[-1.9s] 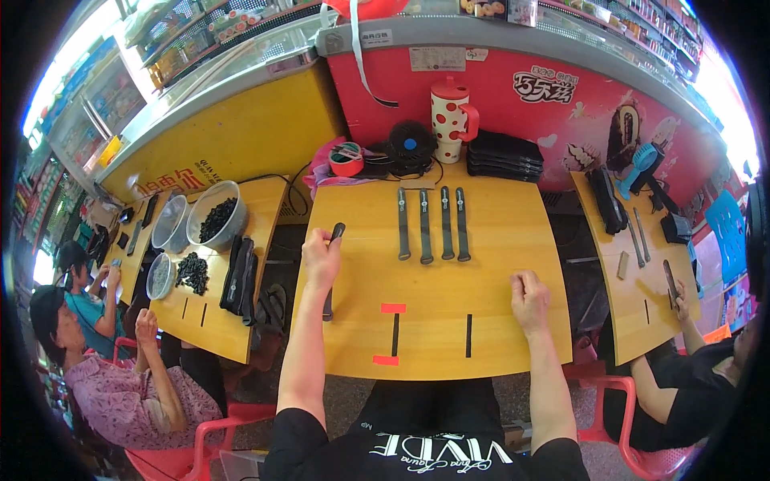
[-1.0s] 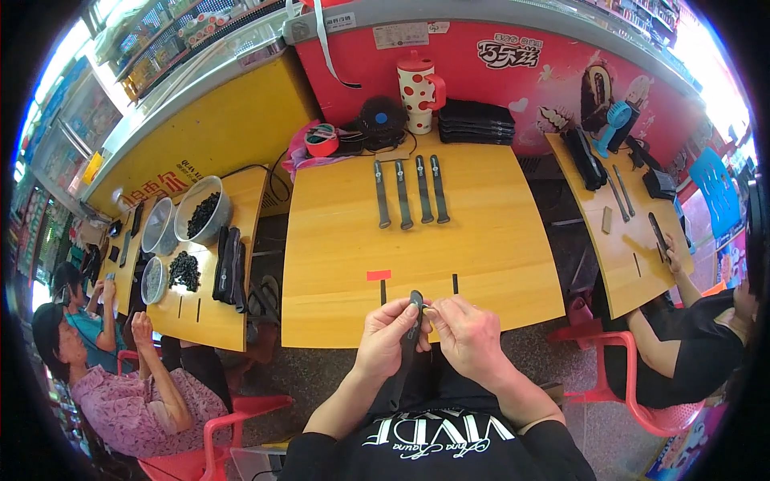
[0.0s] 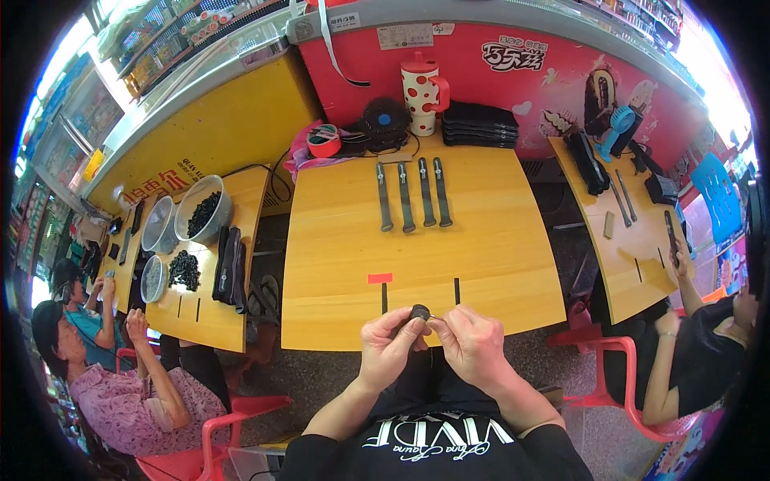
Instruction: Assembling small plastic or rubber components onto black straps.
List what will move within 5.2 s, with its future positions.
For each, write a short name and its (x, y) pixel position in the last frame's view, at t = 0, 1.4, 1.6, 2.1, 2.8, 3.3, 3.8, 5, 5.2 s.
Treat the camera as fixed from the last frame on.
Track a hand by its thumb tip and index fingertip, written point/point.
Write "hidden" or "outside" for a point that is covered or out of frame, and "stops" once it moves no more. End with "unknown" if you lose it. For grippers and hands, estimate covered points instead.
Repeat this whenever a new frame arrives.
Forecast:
black strap with white logo: (416, 325) (409, 345) (410, 338) (421, 321) (421, 317) (438, 342) (391, 341) (405, 348) (405, 348)
small metal pick tool with yellow handle: (436, 319) (429, 320) (428, 321) (435, 324) hidden hidden (422, 328) (420, 316) (421, 316)
left hand: (421, 321)/(425, 312) (411, 315)/(424, 312) (414, 318)/(423, 313) (423, 325)/(425, 325) (421, 320)/(422, 318) (420, 349)/(427, 338) (393, 315)/(407, 316) (405, 316)/(419, 315) (406, 316)/(420, 315)
right hand: (433, 322)/(449, 329) (435, 329)/(442, 331) (434, 330)/(441, 332) (431, 327)/(439, 319) (417, 332)/(440, 308) (430, 353)/(448, 320) (429, 336)/(426, 328) (430, 324)/(423, 314) (431, 324)/(424, 315)

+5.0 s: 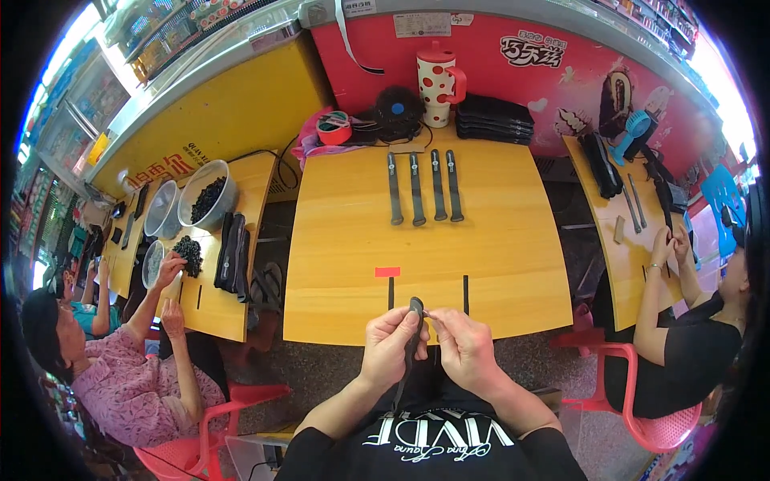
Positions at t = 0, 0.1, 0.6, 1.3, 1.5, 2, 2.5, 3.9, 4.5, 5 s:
black strap with white logo: (410, 346) (411, 346) (427, 322) (422, 317) (421, 317) (422, 316) (422, 315) (374, 399) (407, 377) (356, 205)
black strap with white logo: hidden hidden hidden hidden hidden hidden hidden (290, 275) (302, 247) (302, 247)
left hand: (412, 315)/(427, 314) (413, 315)/(427, 314) (423, 322)/(423, 316) (423, 322)/(426, 322) (423, 321)/(426, 322) (421, 321)/(425, 320) (421, 322)/(424, 320) (258, 239)/(270, 241) (345, 247)/(348, 245) (361, 182)/(365, 188)
right hand: (438, 323)/(431, 313) (439, 324)/(432, 315) (434, 327)/(442, 327) (426, 326)/(447, 321) (427, 323)/(448, 322) (426, 322)/(447, 323) (425, 323)/(448, 324) (414, 436)/(442, 415) (444, 349)/(469, 345) (495, 259)/(504, 267)

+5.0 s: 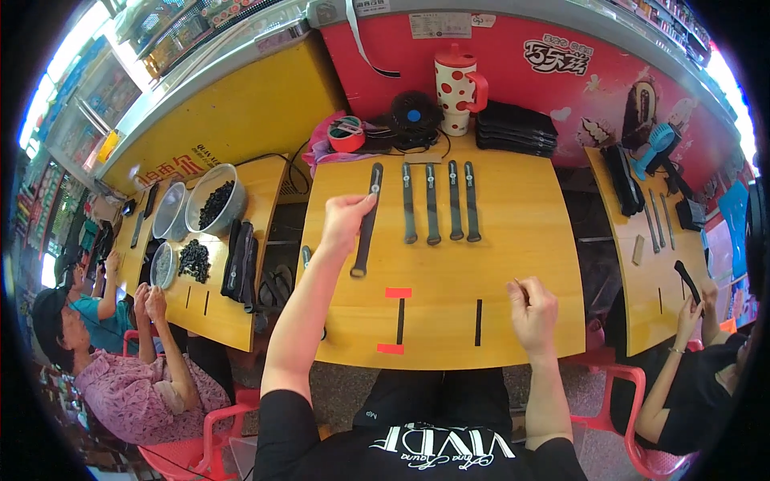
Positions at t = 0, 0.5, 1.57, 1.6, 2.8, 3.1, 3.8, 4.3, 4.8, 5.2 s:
black strap with white logo: (368, 220) (386, 203) (387, 212) stops
black strap with white logo: (307, 260) (307, 260) (348, 309) (361, 326) (412, 371) (421, 350) (431, 345) (435, 355) (433, 360) (422, 402)
left hand: (374, 195)/(378, 201) (393, 190)/(385, 183) (336, 286)/(345, 278) (351, 294)/(366, 283) (420, 347)/(428, 343) (428, 350)/(433, 348) (431, 354)/(430, 351) (427, 358)/(427, 357) (428, 364)/(441, 352) (431, 362)/(439, 364)
right hand: (511, 284)/(519, 291) (518, 288)/(525, 294) (500, 312)/(500, 304) (487, 323)/(487, 315) (449, 363)/(444, 349) (451, 363)/(446, 348) (445, 353)/(449, 323) (443, 362)/(444, 332) (440, 358)/(446, 339) (444, 364)/(449, 347)

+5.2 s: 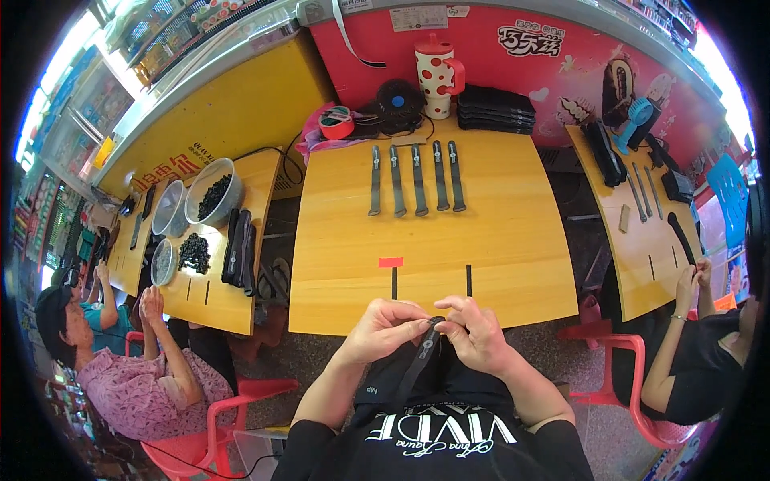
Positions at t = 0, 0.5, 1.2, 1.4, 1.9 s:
black strap with white logo: (419, 361) (415, 355) (422, 344) (420, 350) (425, 351)
left hand: (426, 321)/(433, 324) (417, 321)/(421, 323) (415, 344)/(415, 339) (413, 351)/(411, 347) (419, 353)/(417, 349)
right hand: (438, 324)/(441, 304) (453, 326)/(463, 308) (432, 347)/(431, 332) (433, 355)/(428, 343) (435, 348)/(438, 345)

